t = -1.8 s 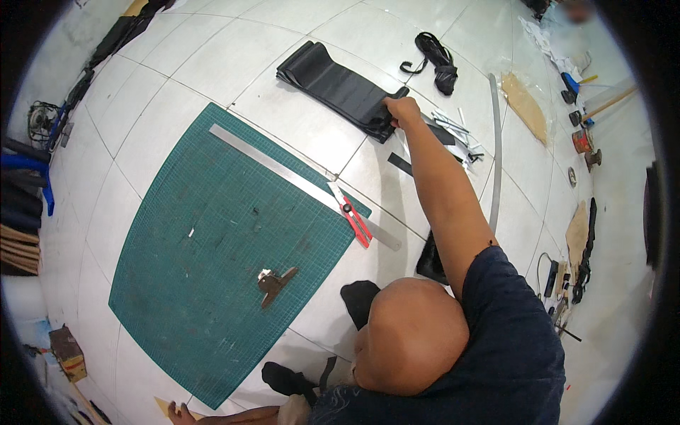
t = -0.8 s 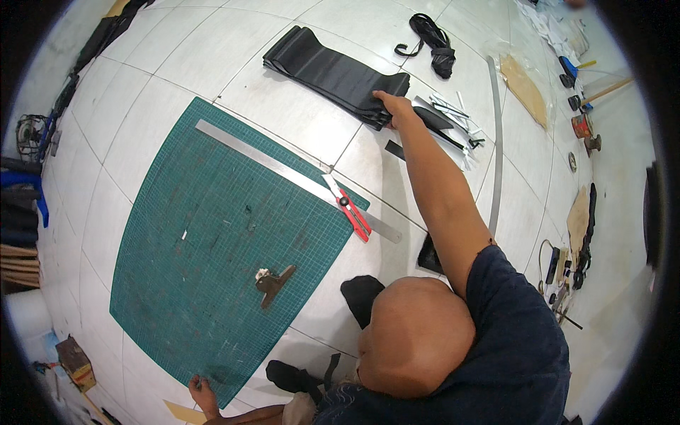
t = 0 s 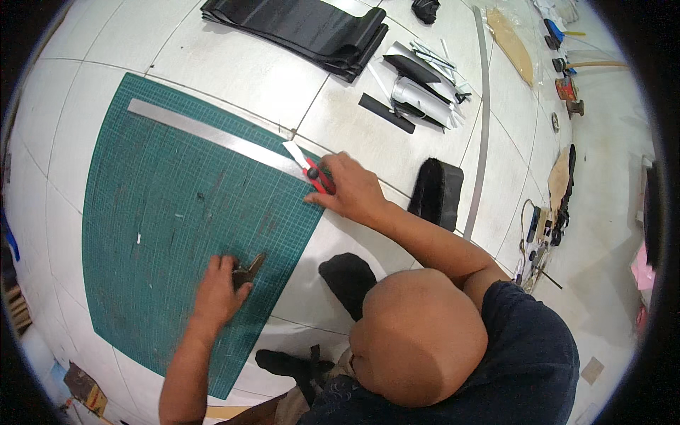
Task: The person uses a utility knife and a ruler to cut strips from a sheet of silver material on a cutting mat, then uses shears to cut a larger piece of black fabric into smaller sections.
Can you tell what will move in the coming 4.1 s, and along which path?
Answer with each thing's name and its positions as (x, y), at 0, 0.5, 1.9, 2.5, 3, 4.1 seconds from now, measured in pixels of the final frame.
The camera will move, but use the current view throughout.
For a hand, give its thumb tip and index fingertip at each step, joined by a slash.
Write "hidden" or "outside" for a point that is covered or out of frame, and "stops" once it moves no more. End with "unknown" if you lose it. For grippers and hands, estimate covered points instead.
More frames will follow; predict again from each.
stack of folded black fabric: (295, 25) (295, 25) (295, 25) (309, 17) (296, 26) (296, 25)
red utility knife: (312, 172) (381, 174) (390, 160) stops
large metal bulldog clip: (245, 273) (288, 201) (356, 196) stops
black shears: hidden hidden (396, 321) (450, 306) (324, 141) (320, 104)
left hand: (246, 284)/(232, 264) (272, 216)/(263, 202) (392, 36)/(407, 42) (343, 76)/(349, 65) (333, 83)/(351, 56) (330, 75)/(336, 67)
right hand: (314, 201)/(327, 171) (370, 194)/(382, 181) (385, 343)/(399, 336) (421, 325)/(432, 332) (309, 152)/(296, 160) (313, 99)/(292, 123)

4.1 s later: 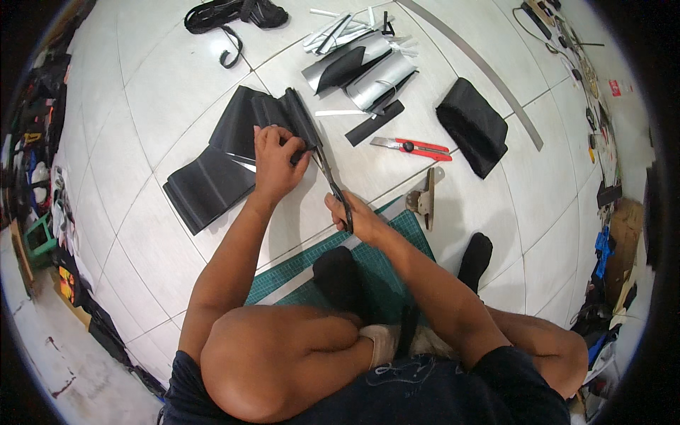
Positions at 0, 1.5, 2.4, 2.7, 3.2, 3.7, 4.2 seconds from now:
black shears: (333, 185) (318, 143) (353, 217) (343, 213) (335, 190) (325, 169) (323, 158)
left hand: (308, 156)/(301, 147) (307, 156)/(304, 149) (314, 158)/(302, 133) (309, 157)/(298, 139) (305, 158)/(300, 151) (304, 160)/(301, 155) (304, 162)/(301, 157)
right hand: (327, 194)/(336, 213) (310, 152)/(326, 175) (356, 237)/(354, 253) (344, 229)/(347, 247) (331, 200)/(335, 219) (327, 184)/(336, 209) (318, 169)/(326, 191)

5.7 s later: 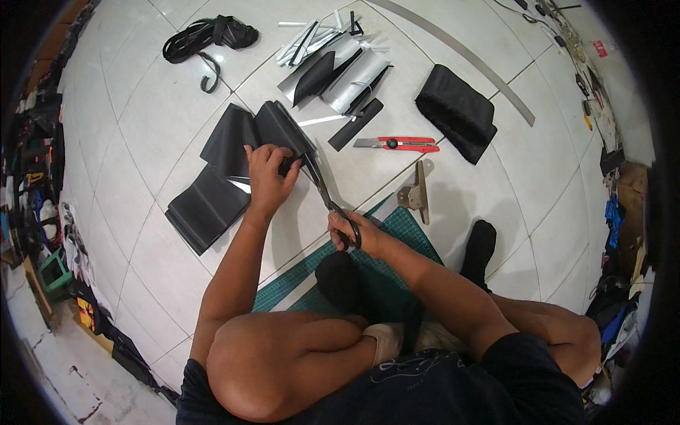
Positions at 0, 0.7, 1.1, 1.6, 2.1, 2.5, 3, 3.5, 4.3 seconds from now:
black shears: (328, 202) (324, 193) (320, 189) (310, 174) (309, 154) (307, 144) (340, 157) (348, 214) (330, 193)
left hand: (297, 164)/(288, 155) (293, 164)/(290, 160) (295, 164)/(292, 159) (292, 165)/(289, 161) (288, 164)/(285, 162) (291, 163)/(286, 161) (279, 151)/(269, 144) (291, 161)/(280, 139) (300, 157)/(297, 150)
right hand: (330, 213)/(332, 231) (323, 199)/(326, 221) (320, 202)/(332, 223) (305, 186)/(322, 205) (301, 169)/(319, 185) (303, 151)/(317, 175) (333, 175)/(342, 192) (348, 231)/(350, 246) (331, 203)/(331, 223)

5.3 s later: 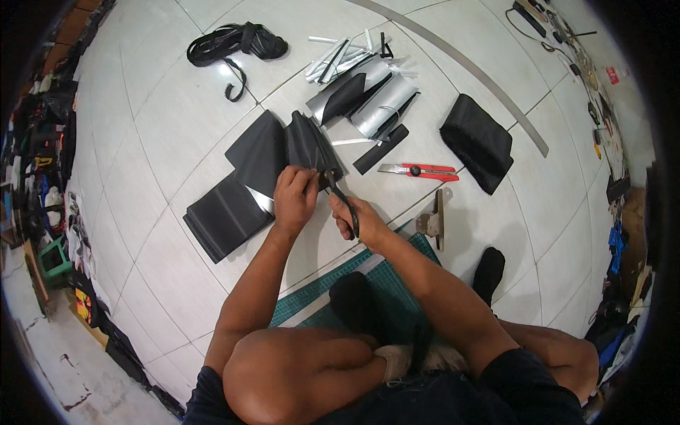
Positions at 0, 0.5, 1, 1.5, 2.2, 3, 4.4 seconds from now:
stack of folded black fabric: (258, 181) (257, 180) (253, 181) (274, 180) (264, 178) stops
black shears: (334, 187) (328, 167) (360, 182) (377, 205) (357, 242) (342, 216) (344, 180)
left hand: (314, 176)/(312, 174) (309, 181)/(307, 174) (316, 174)/(306, 163) (271, 146)/(268, 157) (323, 182)/(323, 170) (315, 181)/(314, 178) (317, 184)/(313, 174)
right hand: (332, 195)/(336, 217) (319, 175)/(333, 198) (353, 197)/(357, 213) (367, 225)/(377, 236) (360, 256)/(356, 271) (338, 231)/(349, 251) (332, 199)/(343, 215)

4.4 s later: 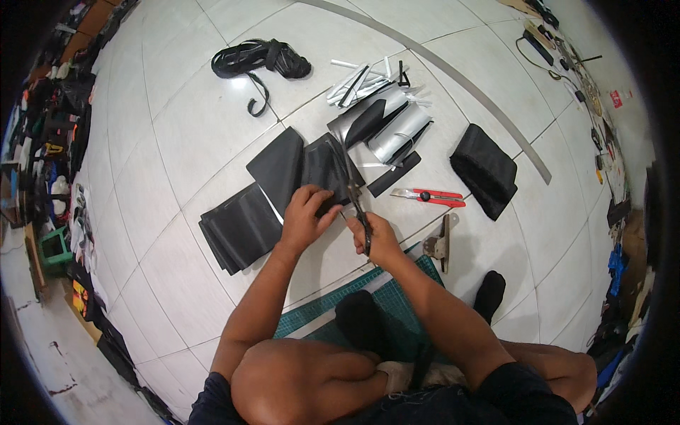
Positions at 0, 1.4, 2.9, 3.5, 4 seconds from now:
black shears: (356, 202) (384, 250) (384, 214) (382, 205) (378, 204)
left hand: (331, 205)/(327, 194) (346, 195)/(337, 168) (343, 186)/(329, 170) (339, 187)/(332, 179) (337, 188)/(332, 180)
right hand: (344, 220)/(353, 235) (387, 263)/(380, 278) (399, 217)/(389, 241) (403, 202)/(394, 234) (392, 206)/(389, 232)

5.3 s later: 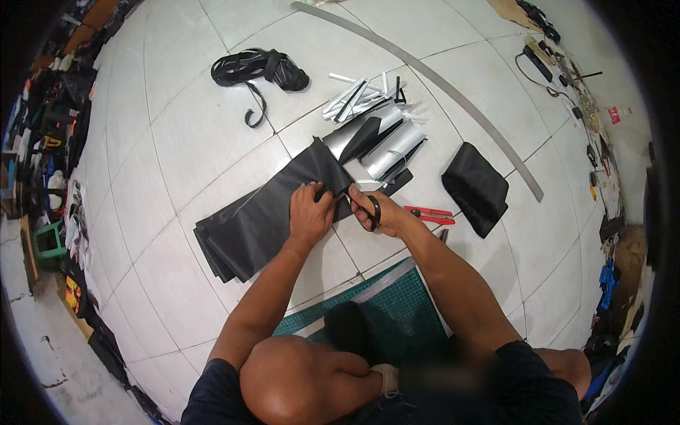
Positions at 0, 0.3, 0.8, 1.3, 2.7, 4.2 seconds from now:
stack of folded black fabric: (270, 212) (275, 212) (272, 219) (272, 248) stops
black shears: (358, 198) (356, 159) (530, 198) (525, 225) (512, 231) (512, 231)
silver-backed black fabric strip: hidden hidden (305, 175) (270, 187) (293, 195) (244, 225)
left hand: (331, 202)/(329, 193) (336, 200)/(332, 193) (310, 183)/(308, 187) (258, 180)/(261, 185) (279, 185)/(281, 193) (161, 213)/(157, 206)
right hand: (352, 183)/(358, 210) (357, 166)/(360, 190) (515, 202)/(516, 216) (511, 232)/(522, 241) (336, 189)/(346, 180) (351, 173)/(351, 165)

